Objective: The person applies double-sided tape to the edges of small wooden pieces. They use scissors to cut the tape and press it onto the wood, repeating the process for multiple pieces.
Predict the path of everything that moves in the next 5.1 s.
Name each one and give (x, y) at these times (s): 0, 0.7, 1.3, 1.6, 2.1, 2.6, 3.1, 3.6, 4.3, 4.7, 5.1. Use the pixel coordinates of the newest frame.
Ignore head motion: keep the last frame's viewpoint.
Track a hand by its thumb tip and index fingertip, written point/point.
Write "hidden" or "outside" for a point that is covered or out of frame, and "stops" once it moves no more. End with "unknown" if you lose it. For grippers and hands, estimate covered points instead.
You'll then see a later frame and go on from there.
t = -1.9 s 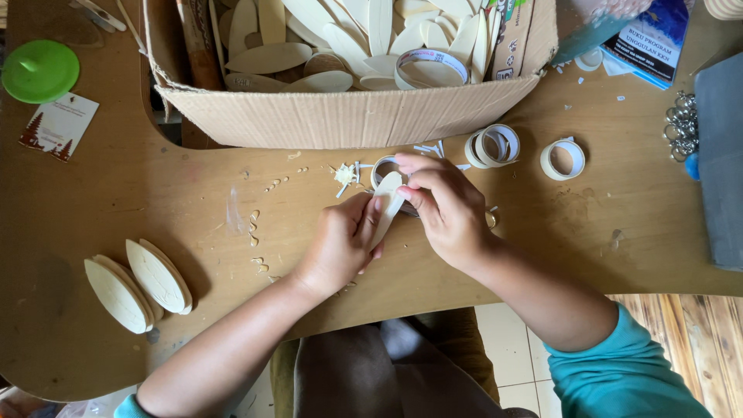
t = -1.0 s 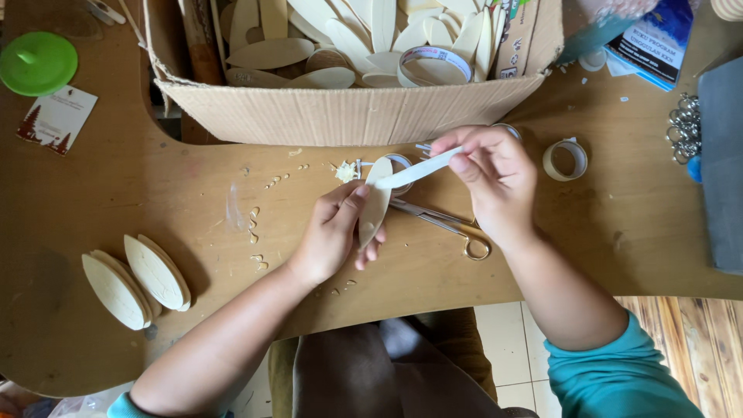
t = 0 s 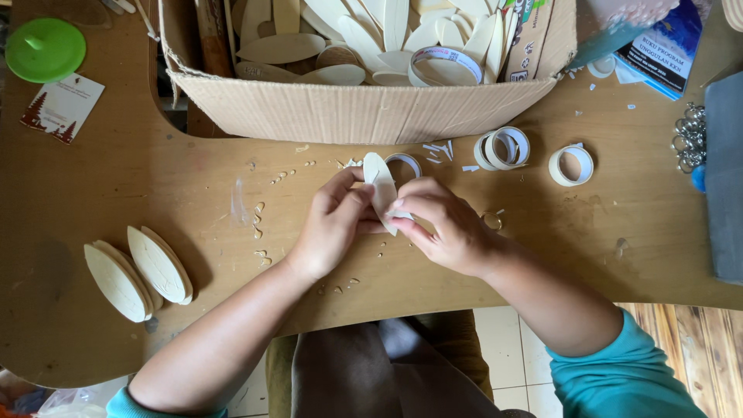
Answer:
oval wooden piece: (381, 192) (363, 204) (359, 195) (347, 188) (344, 188) (344, 186) (366, 188) (388, 209) stops
translucent tape strip: (398, 212) (409, 202) (418, 193) (413, 196) (394, 231) (402, 232) (415, 235) stops
left hand: (371, 183)/(385, 182) (353, 159)/(374, 184) (347, 156)/(374, 172) (323, 149)/(356, 164) (321, 147)/(353, 165) (316, 148)/(351, 163) (346, 169)/(361, 169) (392, 196)/(411, 196) (396, 209)/(402, 209) (400, 205)/(408, 207) (401, 208)/(405, 204)
right hand: (391, 223)/(392, 203) (410, 232)/(396, 230) (412, 204)/(433, 145) (411, 205)/(405, 194) (398, 233)/(388, 222) (400, 222)/(401, 196) (413, 195)/(410, 190) (425, 177)/(412, 176) (433, 175)/(433, 179) (422, 183)/(425, 160) (411, 186)/(411, 179)

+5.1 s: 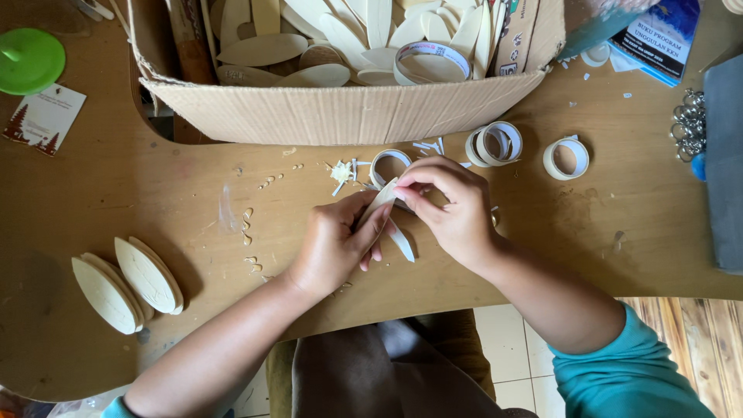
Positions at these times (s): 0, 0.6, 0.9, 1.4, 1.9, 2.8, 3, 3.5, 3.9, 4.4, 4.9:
oval wooden piece: (377, 206) (379, 209) (381, 212) (390, 224) (384, 217) (385, 223) (392, 192) (391, 183) (337, 186) (313, 206) (304, 202)
translucent tape strip: (399, 238) (399, 238) (399, 238) (399, 238) (399, 238) (399, 238) (399, 238) (399, 238) (399, 238) (399, 238) (380, 251)
left hand: (388, 210)/(393, 205) (387, 211)/(392, 210) (389, 216)/(396, 217) (395, 227)/(405, 225) (394, 220)/(402, 215) (387, 209)/(405, 204) (344, 171)/(388, 191) (371, 204)/(382, 176) (312, 161)/(341, 161) (305, 170)/(322, 174) (292, 166)/(314, 170)
right hand: (397, 187)/(398, 180) (404, 188)/(405, 191) (407, 188)/(407, 187) (413, 185)/(414, 179) (393, 206)/(400, 187) (407, 184)/(409, 200) (426, 161)/(426, 184) (430, 156)/(426, 175) (398, 199)/(405, 212) (417, 173)/(409, 158) (379, 216)/(378, 217)

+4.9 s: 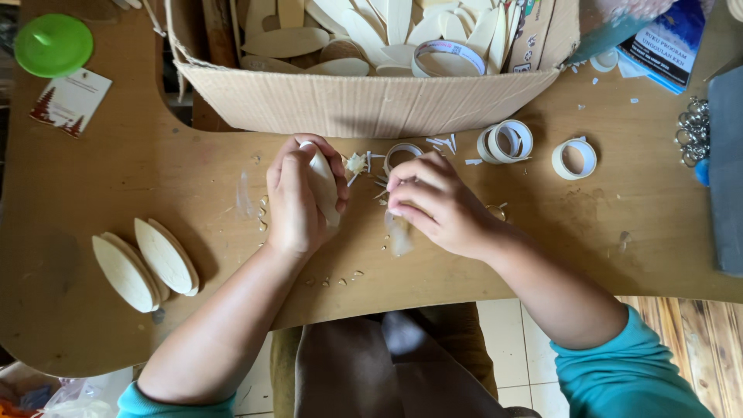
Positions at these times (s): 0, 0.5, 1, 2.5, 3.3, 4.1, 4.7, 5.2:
oval wooden piece: (322, 186) (306, 180) (310, 179) (357, 176) (372, 196) (380, 200) (378, 201) (371, 200)
translucent tape strip: (398, 231) (350, 171) (356, 162) stops
small tape roll: (403, 161) hidden hidden (381, 151) (404, 172) (410, 184) (408, 185) (401, 178)
gold-handled scissors: (443, 208) (443, 208) (443, 208) (443, 208) (479, 247) (473, 222) (457, 216) (462, 217)
left hand: (311, 151)/(332, 156) (292, 148)/(311, 149) (298, 148)/(317, 150) (384, 180)/(377, 175) (397, 197)/(387, 191) (405, 203)/(398, 195) (404, 202)/(397, 200) (401, 200)/(390, 198)
right hand: (392, 204)/(391, 205) (355, 161)/(359, 139) (367, 157)/(375, 117) (466, 147)/(462, 122) (516, 281)/(518, 278) (493, 266)/(499, 261) (477, 259)/(500, 236) (491, 230)/(497, 218)

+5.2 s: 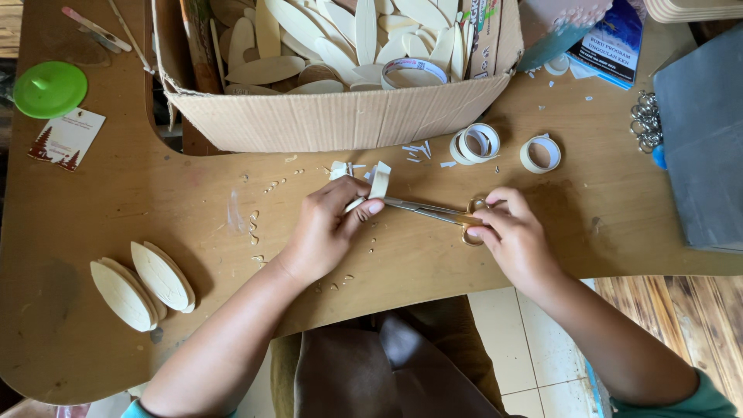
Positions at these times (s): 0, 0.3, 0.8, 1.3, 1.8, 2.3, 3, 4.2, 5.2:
oval wooden piece: (353, 204) (356, 204) (357, 205) (369, 212) (355, 204) (345, 191) (345, 204) (371, 199) (376, 203)
small tape roll: (378, 182) (378, 182) (368, 180) (381, 179) (369, 180) (388, 193) (408, 223) (413, 219) (412, 213)
gold-handled scissors: (435, 211) (422, 190) stops
left hand: (380, 202)/(371, 202) (380, 202)/(371, 200) (379, 203)/(368, 196) (381, 205)/(374, 198) (377, 195)/(370, 198) (370, 187)/(370, 181) (336, 174)/(351, 162) (354, 179)/(356, 167) (361, 186)/(361, 175)
right hand: (471, 227)/(475, 215) (462, 198)/(462, 181) (375, 172)/(374, 160) (400, 154)/(399, 161) (414, 173)/(405, 182) (426, 155)/(420, 158) (389, 189)/(380, 166) (379, 207)/(368, 150) (381, 197)/(379, 179)

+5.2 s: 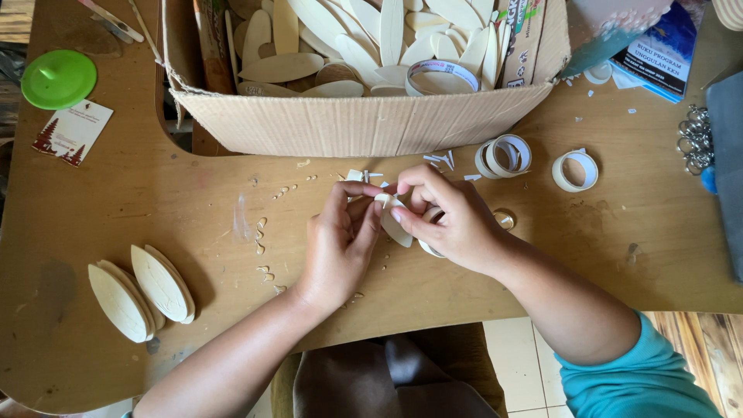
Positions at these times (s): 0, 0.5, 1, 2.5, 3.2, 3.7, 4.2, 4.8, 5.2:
small tape roll: (433, 233) (432, 233) (431, 234) (431, 231) (433, 231) (428, 228) (413, 220) (424, 226) (431, 217)
left hand: (379, 202)/(379, 189) (375, 207)/(376, 193) (373, 208)/(375, 194) (383, 203)/(392, 190) (369, 183)/(396, 192) (377, 197)/(379, 192) (364, 191)/(365, 188) (367, 197)/(369, 193) (369, 197)/(370, 193)
right hand: (399, 214)/(398, 194) (399, 214)/(389, 202) (399, 214)/(386, 204) (398, 216)/(397, 194) (396, 218)/(399, 201) (397, 230)/(409, 209) (398, 229)/(404, 216) (392, 220)/(410, 249) (399, 211)/(408, 237)

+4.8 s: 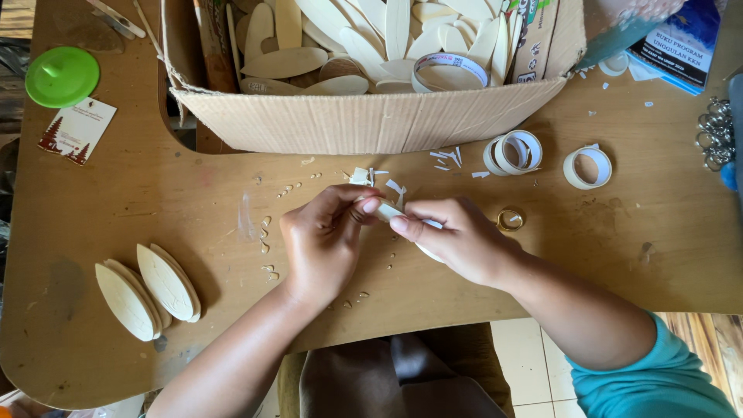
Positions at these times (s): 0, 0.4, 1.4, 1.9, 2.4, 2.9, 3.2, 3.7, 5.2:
oval wooden piece: (403, 225) (405, 218) (405, 194) (409, 196) (408, 203) (404, 210) (411, 212) (413, 208) (411, 205)
left hand: (372, 197)/(375, 193) (374, 197)/(376, 192) (400, 214)/(404, 200) (389, 208)/(389, 197) (391, 211)/(397, 203) (392, 216)/(392, 203) (400, 226)/(408, 196) (410, 223)/(412, 198) (402, 214)/(411, 204)
right hand: (398, 220)/(416, 250) (405, 211)/(414, 237) (415, 201)/(428, 198) (421, 208)/(436, 216) (428, 198)/(437, 208) (425, 202)/(438, 222) (429, 201)/(444, 221) (414, 215)/(429, 233) (420, 205)/(435, 217)

